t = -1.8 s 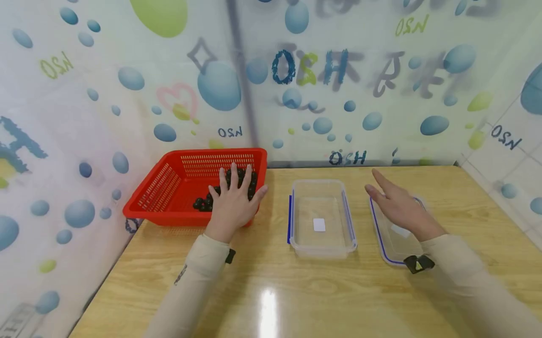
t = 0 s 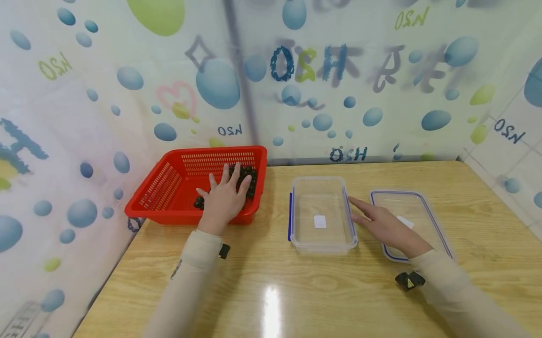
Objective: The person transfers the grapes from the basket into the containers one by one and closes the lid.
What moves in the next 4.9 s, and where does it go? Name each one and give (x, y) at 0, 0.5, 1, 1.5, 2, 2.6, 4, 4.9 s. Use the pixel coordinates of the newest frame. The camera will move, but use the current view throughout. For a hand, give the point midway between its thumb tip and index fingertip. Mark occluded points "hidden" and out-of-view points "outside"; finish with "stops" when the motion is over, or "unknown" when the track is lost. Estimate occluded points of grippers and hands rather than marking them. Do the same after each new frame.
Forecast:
large bunch of dark grapes: (202, 202) (202, 202) (232, 196) (233, 193) (221, 185) (258, 166) (324, 190) (328, 199)
left hand: (240, 170) (229, 178) (225, 194) (222, 191) (208, 176) (247, 157) (316, 180) (321, 184)

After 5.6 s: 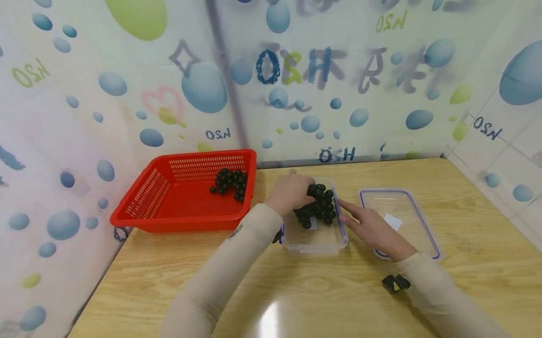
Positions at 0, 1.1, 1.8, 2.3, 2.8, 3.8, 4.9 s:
left hand: (310, 192) (314, 192) (315, 191) (308, 172) (231, 163) (240, 181) (233, 176)

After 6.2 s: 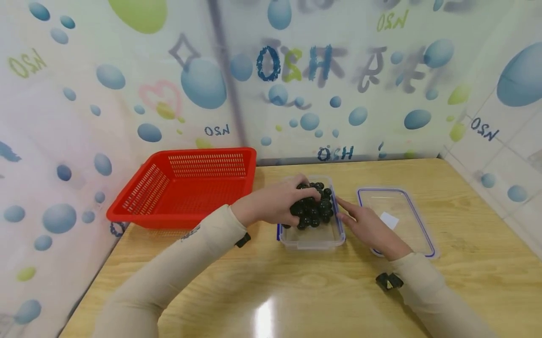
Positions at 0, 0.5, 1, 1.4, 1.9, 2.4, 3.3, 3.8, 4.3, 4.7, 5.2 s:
small bunch of dark grapes: (309, 209) (314, 219) (315, 223) (320, 224) (318, 225) (317, 227) (312, 225) stops
clear lid with blue seal: (394, 222) (394, 222) (394, 222) (394, 222) (394, 222) (394, 222) (394, 222) (398, 219) (404, 216) (384, 192) (329, 185)
left hand: (306, 211) (313, 220) (314, 225) (316, 230) (314, 231) (312, 230) (360, 198) (360, 209) (363, 206) (346, 181) (293, 176)
right hand: (333, 204) (333, 204) (333, 205) (333, 204) (333, 205) (333, 205) (418, 202) (423, 215) unknown

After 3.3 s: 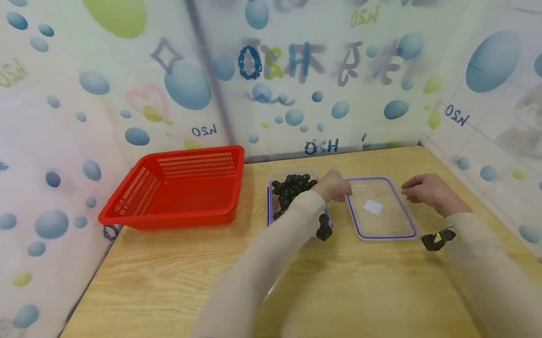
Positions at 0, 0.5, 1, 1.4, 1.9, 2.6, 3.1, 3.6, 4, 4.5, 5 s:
clear lid with blue seal: (379, 207) (380, 206) (384, 202) (364, 181) (312, 177) (293, 182) (289, 133) (298, 149) (293, 158) (296, 180) (297, 196)
left hand: (343, 188) (344, 199) (347, 195) (328, 173) (278, 171) (258, 175) (251, 143) (257, 156) (257, 155) (266, 177) (270, 194)
right hand: (398, 189) (403, 201) unknown

